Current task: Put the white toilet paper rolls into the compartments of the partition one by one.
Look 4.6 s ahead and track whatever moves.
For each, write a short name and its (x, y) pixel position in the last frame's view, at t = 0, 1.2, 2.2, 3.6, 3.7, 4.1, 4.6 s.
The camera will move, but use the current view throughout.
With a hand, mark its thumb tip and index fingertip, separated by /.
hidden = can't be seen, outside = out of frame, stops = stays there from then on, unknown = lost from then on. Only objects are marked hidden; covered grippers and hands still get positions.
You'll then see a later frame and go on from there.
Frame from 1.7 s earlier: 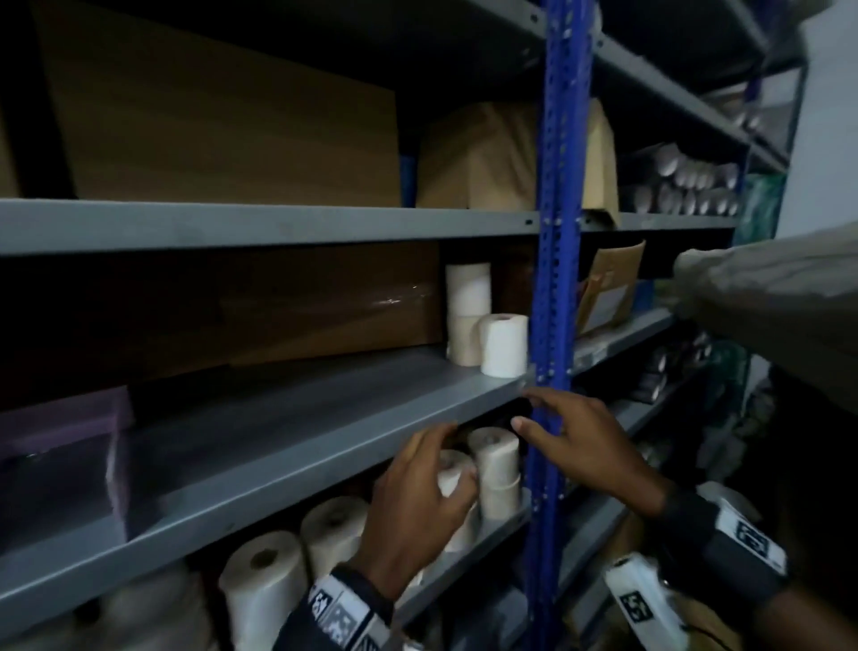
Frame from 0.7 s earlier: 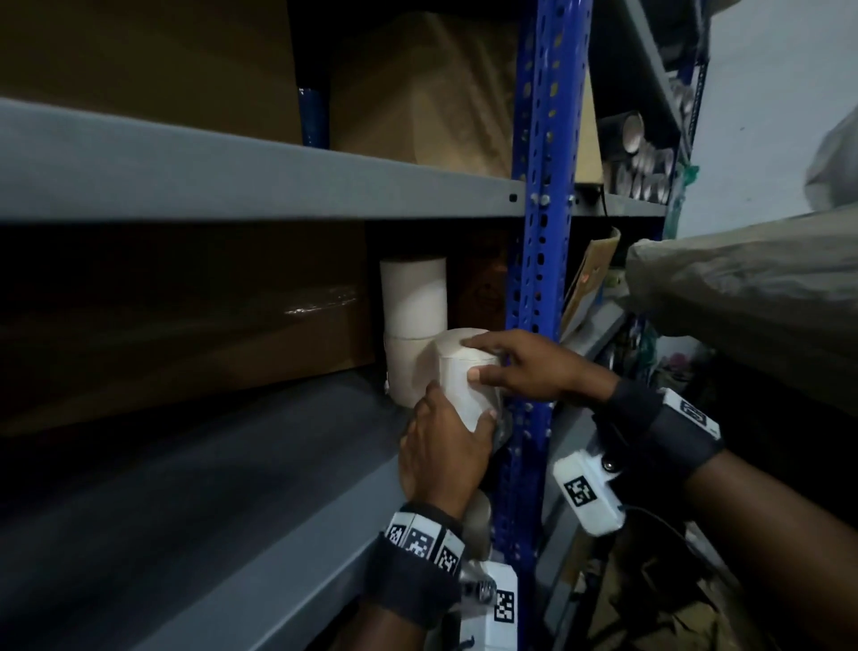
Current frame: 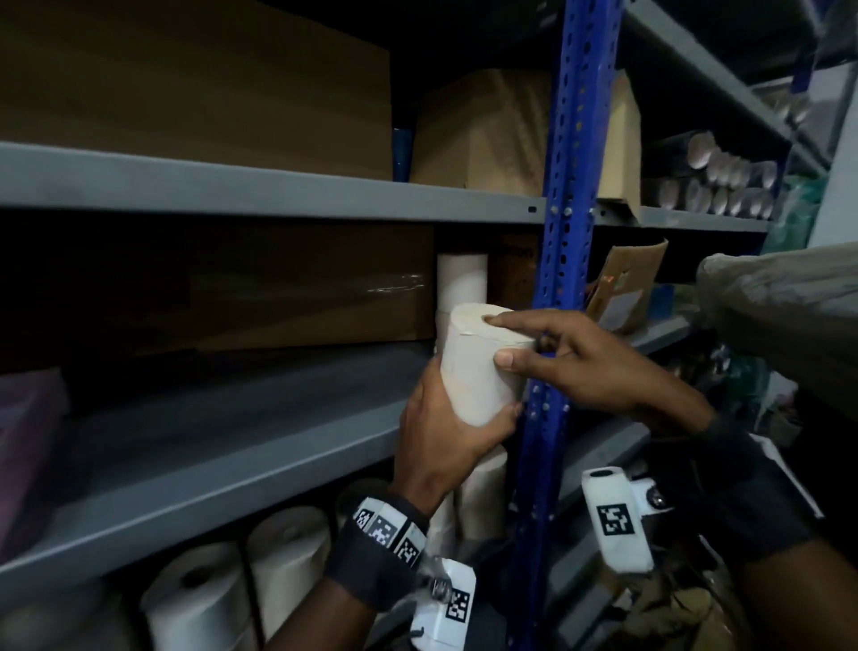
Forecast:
white toilet paper roll: (483, 362) outside outside outside stops
left hand: (520, 413)/(462, 361) outside outside outside outside outside outside/(195, 639)

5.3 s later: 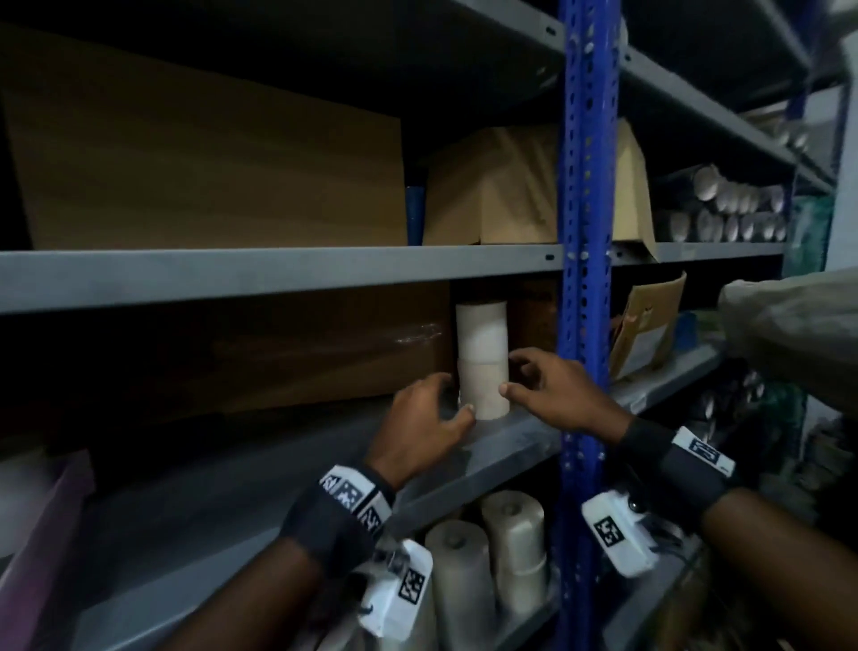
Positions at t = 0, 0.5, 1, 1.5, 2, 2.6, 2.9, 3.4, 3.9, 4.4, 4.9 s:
white toilet paper roll: (481, 330) (479, 333) (480, 329) (509, 354) (540, 498) hidden hidden outside outside outside outside
left hand: (474, 405)/(452, 374) (475, 358)/(470, 338) (489, 348)/(488, 328) (519, 383)/(515, 359) (558, 549)/(533, 486) unknown
right hand: (499, 387)/(509, 352) (479, 322)/(497, 301) (477, 322)/(480, 307) (507, 341)/(508, 313) (551, 484)/(524, 418) unknown

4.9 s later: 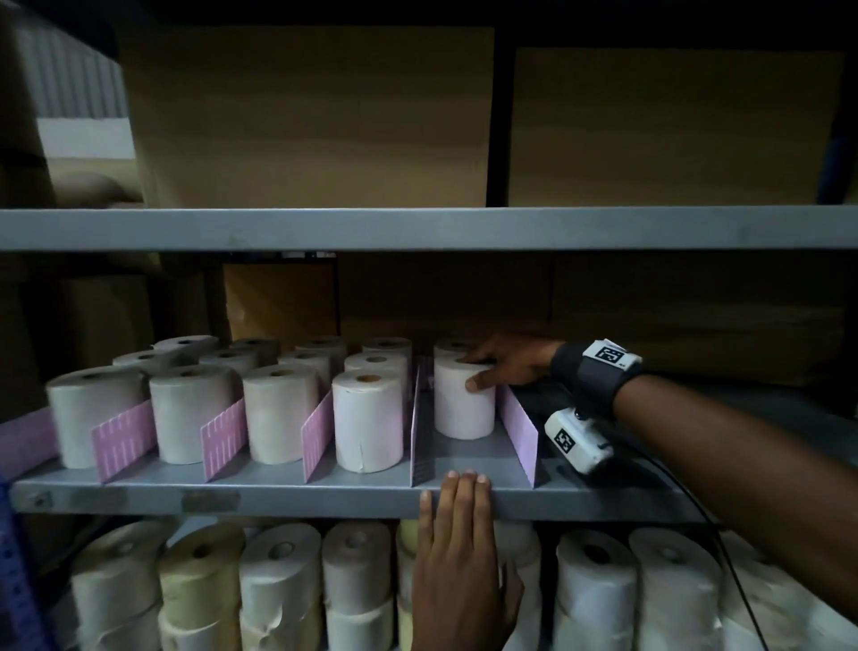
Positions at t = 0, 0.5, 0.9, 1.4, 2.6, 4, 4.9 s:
off-white toilet paper roll: outside outside outside outside outside outside (529, 611)
left hand: (516, 613)/(480, 512) (518, 585)/(480, 466) outside/(564, 623) outside outside outside outside/(497, 561)
right hand: (469, 386)/(463, 367) (495, 382)/(484, 349) (727, 648)/(682, 544) outside outside outside (549, 646)/(514, 520)

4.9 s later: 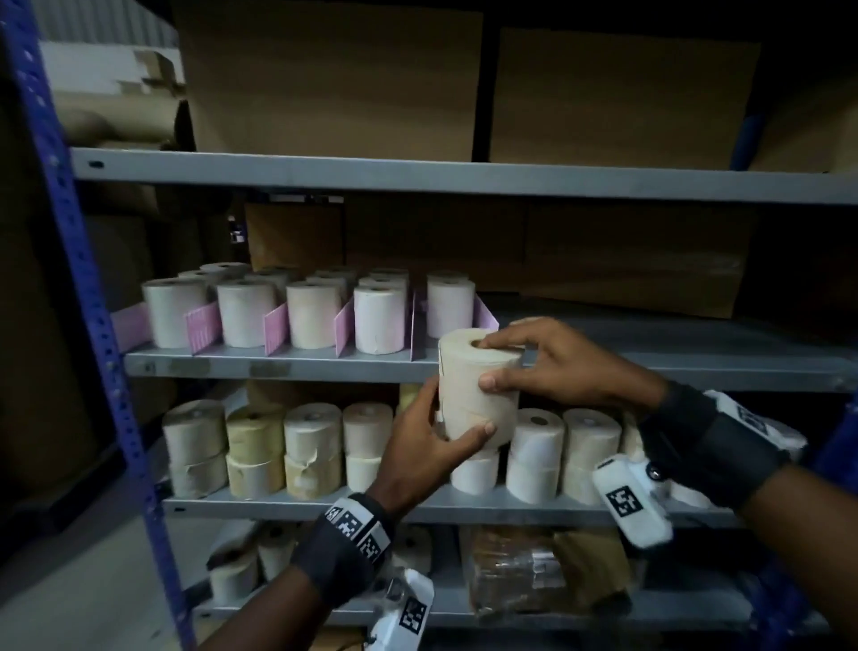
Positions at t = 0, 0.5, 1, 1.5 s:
off-white toilet paper roll: (479, 387) (452, 340) (449, 323) (448, 324)
left hand: (491, 425)/(464, 371) (476, 419)/(448, 374) (479, 407)/(454, 353) (476, 438)/(455, 379)
right hand: (485, 382)/(473, 342) (449, 333)/(449, 311) (448, 312)/(445, 291) (460, 311)/(449, 290)

